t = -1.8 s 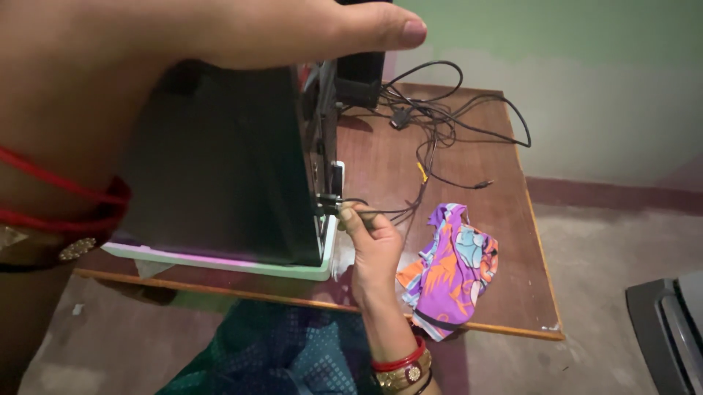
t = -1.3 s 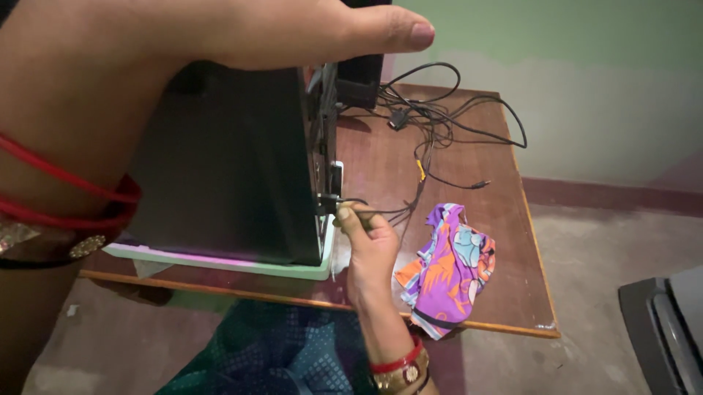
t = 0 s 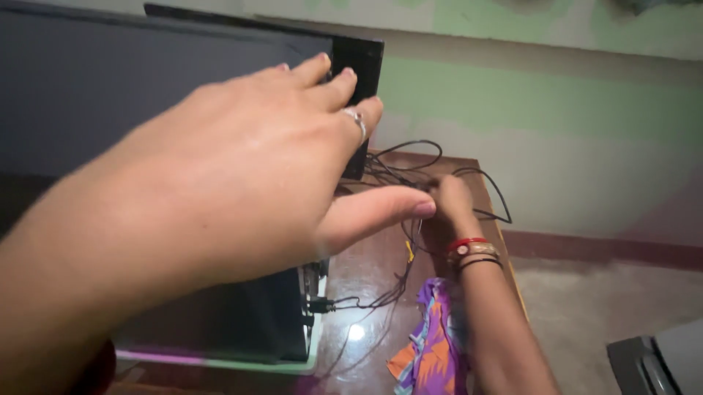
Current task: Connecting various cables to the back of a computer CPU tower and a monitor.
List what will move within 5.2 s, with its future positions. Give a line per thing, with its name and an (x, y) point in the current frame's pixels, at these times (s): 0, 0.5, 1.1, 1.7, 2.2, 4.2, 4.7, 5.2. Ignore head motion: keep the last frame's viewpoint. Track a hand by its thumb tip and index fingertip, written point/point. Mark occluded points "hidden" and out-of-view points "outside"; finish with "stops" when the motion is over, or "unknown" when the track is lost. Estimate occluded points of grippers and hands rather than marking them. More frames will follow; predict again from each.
black USB cable: hidden hidden (360, 239) (446, 238) (335, 322) (365, 319) (351, 332) (336, 342)
left hand: (409, 208)/(336, 120) (426, 207)/(351, 115) (422, 185)/(348, 125) (421, 170)/(346, 132) (425, 164)/(358, 118) unknown
right hand: (433, 188)/(431, 181) (411, 189)/(410, 179) (377, 239)/(374, 232) (469, 239)/(458, 214) (344, 321)/(350, 305) (342, 303)/(348, 298) (336, 308)/(340, 304) (333, 315)/(334, 318)

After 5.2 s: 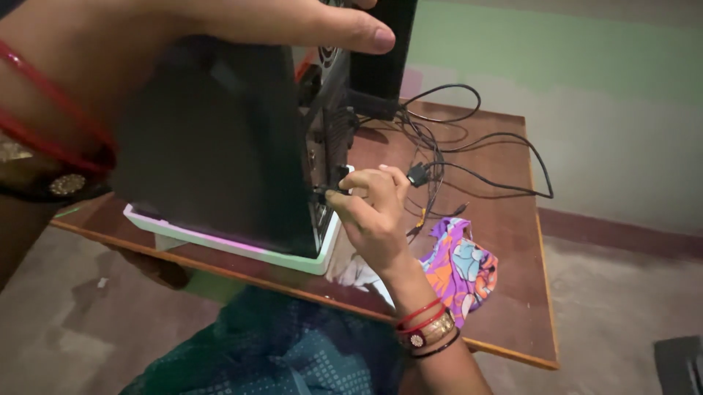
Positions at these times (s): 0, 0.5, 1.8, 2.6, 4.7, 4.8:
black USB cable: (324, 193) (357, 186) stops
thin black audio cable: (460, 207) (460, 207) (431, 190) (385, 193) (394, 201) (388, 211)
left hand: (379, 42)/(342, 30) (434, 58)/(398, 32) (474, 74)/(419, 39) unknown
right hand: (333, 204)/(332, 202) (484, 196)/(475, 189) (438, 191)/(443, 191) (401, 178)/(402, 179) (399, 207)/(398, 191) (394, 216)/(394, 204)

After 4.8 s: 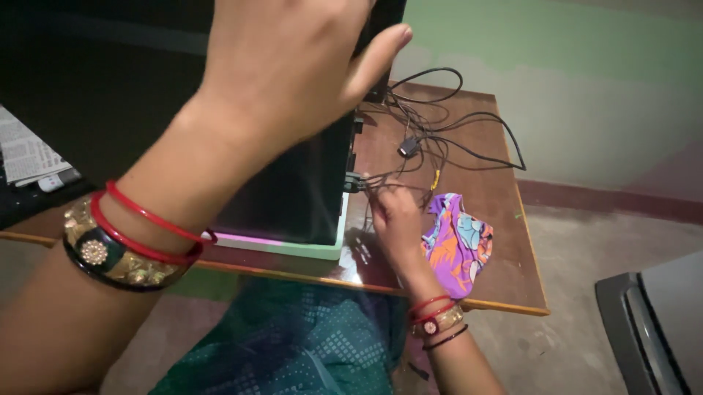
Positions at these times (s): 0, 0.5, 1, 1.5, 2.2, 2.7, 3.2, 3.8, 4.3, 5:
black computer tower: (176, 99) (176, 99) (176, 99) (176, 99) (176, 99) (176, 99) (176, 99) (176, 99) (202, 76) (222, 87)
white plastic tower stand: (242, 242) (242, 242) (242, 242) (242, 242) (242, 242) (242, 242) (242, 242) (242, 242) (240, 224) (224, 234)
thin black audio cable: (368, 194) (348, 197) (343, 200) (347, 201) (340, 200) (345, 202) stops
black VGA cable: (409, 147) (409, 147) (409, 147) (409, 147) (409, 147) (409, 147) (410, 143) (436, 67) (404, 67) (386, 92)
right hand: (373, 197)/(372, 185) (354, 207)/(352, 194) (350, 209)/(349, 198) (352, 210)/(354, 202) (344, 205)/(350, 206) (398, 190)/(389, 196) (420, 143)/(413, 128) (432, 80)/(434, 64) (404, 89)/(405, 73) (388, 111)/(392, 90)

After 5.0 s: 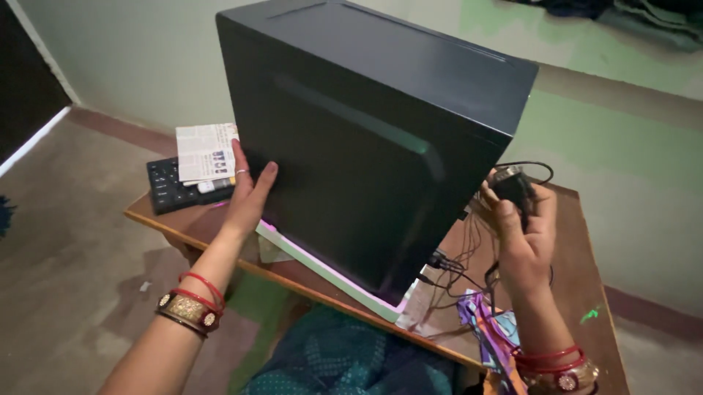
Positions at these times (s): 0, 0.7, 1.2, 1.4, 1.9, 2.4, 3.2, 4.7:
black computer tower: (357, 154) (360, 113) stops
white plastic tower stand: (327, 274) (323, 242) stops
black VGA cable: (511, 188) (519, 205) (506, 215) (505, 218) (503, 222) (498, 224) stops
left hand: (274, 167)/(232, 140) (483, 202)/(495, 124) (494, 230)/(487, 201) (492, 231)/(484, 208) (489, 237)/(479, 214) (484, 239)/(475, 216) stops
right hand: (507, 203)/(513, 186) (534, 223)/(536, 202) (521, 233)/(519, 220) (533, 232)/(521, 224) (524, 243)/(528, 226) (518, 248)/(523, 225) (494, 251)/(487, 235) (497, 253)/(494, 241)

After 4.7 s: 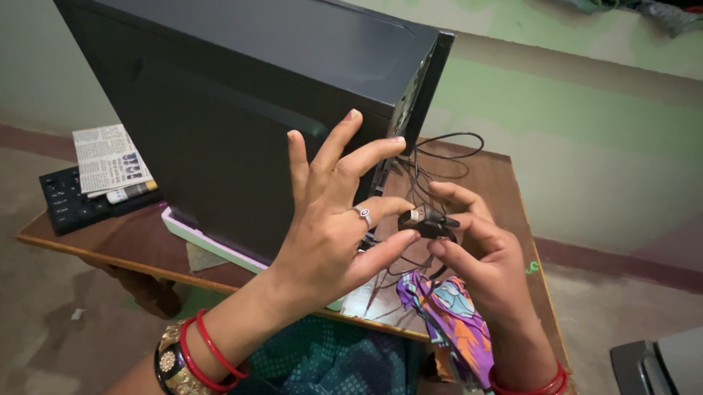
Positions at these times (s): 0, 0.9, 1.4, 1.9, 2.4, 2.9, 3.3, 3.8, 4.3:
black VGA cable: (427, 223) (425, 223) (442, 213) (421, 186) (425, 186) (487, 168) (397, 228) (382, 229) (379, 228)
left hand: (414, 239)/(403, 216) (414, 238)/(403, 216) (426, 231)/(415, 204) (417, 62)/(411, 7) (413, 70)/(410, 73) (414, 68)/(414, 67) (407, 68)/(408, 70) (399, 74)/(404, 72) (394, 73)/(402, 73)
right hand: (434, 246)/(430, 233) (444, 241)/(440, 223) (447, 235)/(449, 203) (429, 204)/(426, 189) (435, 205)/(429, 192) (498, 191)/(510, 157) (409, 246)/(412, 219) (393, 243)/(398, 226) (388, 245)/(395, 230)

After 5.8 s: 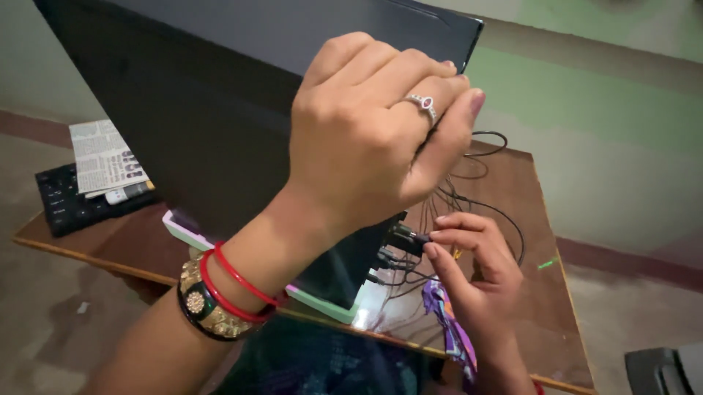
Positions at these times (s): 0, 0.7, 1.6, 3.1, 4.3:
left hand: (461, 97)/(452, 96) (478, 108)/(464, 97) (485, 108)/(461, 101) (466, 107)/(446, 104) (470, 110)/(450, 105)

